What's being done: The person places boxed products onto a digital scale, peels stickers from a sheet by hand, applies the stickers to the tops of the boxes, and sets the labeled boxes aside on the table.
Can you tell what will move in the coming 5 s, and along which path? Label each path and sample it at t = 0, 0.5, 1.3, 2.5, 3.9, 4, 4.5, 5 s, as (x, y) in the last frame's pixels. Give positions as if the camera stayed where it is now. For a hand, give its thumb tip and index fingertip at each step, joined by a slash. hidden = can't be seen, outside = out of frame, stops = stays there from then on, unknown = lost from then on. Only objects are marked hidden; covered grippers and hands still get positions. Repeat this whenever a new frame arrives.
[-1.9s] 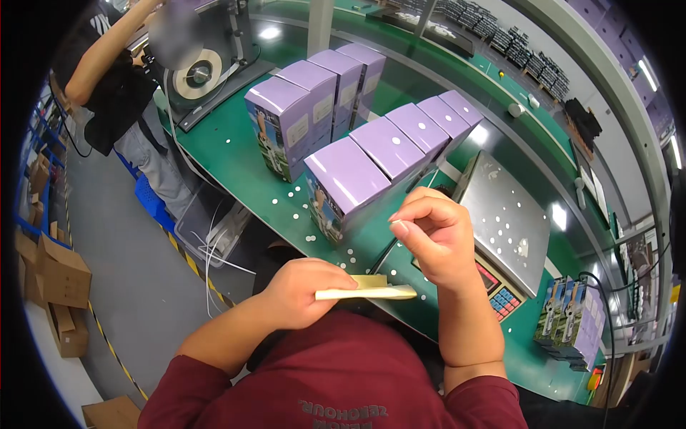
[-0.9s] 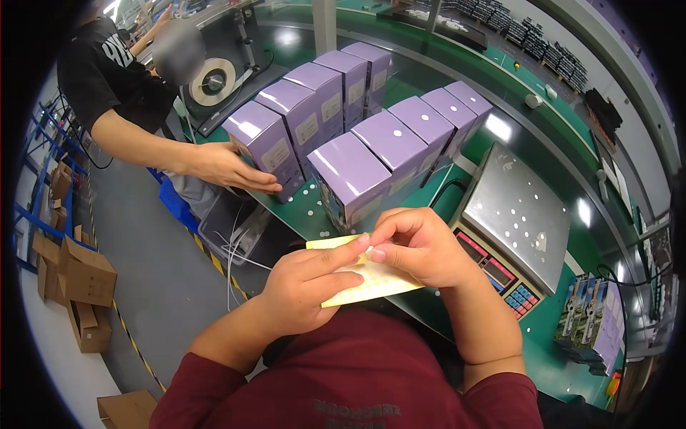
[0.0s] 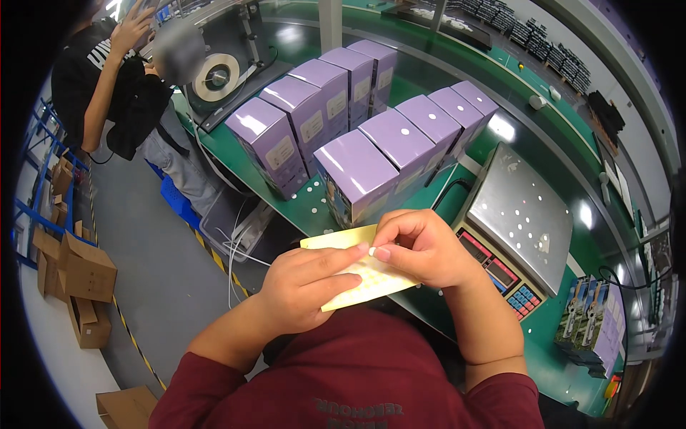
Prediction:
yellow sticker sheet: (358, 269) (370, 277) (358, 268) (391, 281) (392, 295) (392, 297) (388, 293) (398, 278)
small round white sticker: (372, 251) (369, 216) (364, 159) stops
left hand: (344, 291)/(352, 278) (343, 289)/(354, 283) (337, 273)/(336, 266) (399, 294)/(400, 284) (393, 290)/(389, 284) (390, 290)/(386, 285) (391, 283)/(384, 286) (382, 280)/(378, 278)
right hand: (377, 255)/(376, 259) (388, 158)/(380, 156) (388, 270)/(392, 255) (417, 280)/(417, 276) (412, 275)/(414, 275) (412, 275)/(415, 275) (416, 267)/(416, 267) (432, 255)/(432, 253)

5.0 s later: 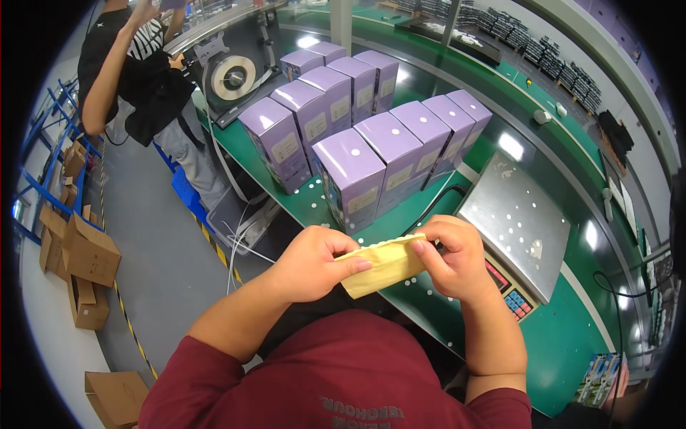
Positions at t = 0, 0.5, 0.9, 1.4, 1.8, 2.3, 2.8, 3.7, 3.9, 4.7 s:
yellow sticker sheet: (382, 265) (390, 254) (393, 251) (384, 256) (385, 248) (367, 248) (304, 267) (293, 231) (293, 233) (271, 200)
small round white sticker: hidden hidden hidden hidden hidden hidden hidden (359, 58) (381, 44) (348, 51)
left hand: (367, 266)/(364, 266) (364, 256)/(362, 258) (359, 254)/(358, 254) (361, 253)/(363, 249) (354, 239)/(363, 241) (341, 240)/(354, 244) (300, 262)/(306, 256) (273, 229)/(274, 226) (270, 228)/(269, 225) (274, 202)/(267, 205)
right hand: (413, 242)/(414, 242) (427, 233)/(428, 232) (436, 226)/(436, 227) (425, 232)/(426, 232) (419, 238)/(416, 239) (403, 246)/(401, 245) (315, 255)/(302, 242) (363, 58)/(359, 56) (381, 41)/(384, 41) (278, 169)/(269, 157)

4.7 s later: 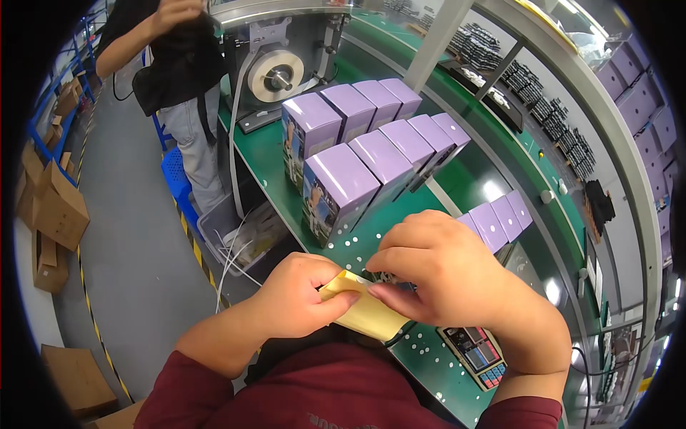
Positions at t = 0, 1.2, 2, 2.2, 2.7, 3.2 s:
yellow sticker sheet: (364, 307) (341, 285) (340, 303) (334, 300) (322, 303) (335, 305)
small round white sticker: (362, 280) (424, 127) (424, 127) (424, 127) (424, 127) hidden
small round white sticker: hidden hidden (407, 133) (404, 137) (388, 140) hidden
left hand: (353, 298)/(343, 298) (316, 279)/(314, 277) (314, 298)/(309, 296) (308, 296)/(305, 291) (309, 296)/(305, 291) (312, 302)/(307, 296)
right hand: (386, 282)/(383, 270) (425, 166)/(421, 158) (419, 142)/(414, 140) (422, 143)/(419, 142) (355, 287)/(346, 280) (403, 161)/(400, 158)

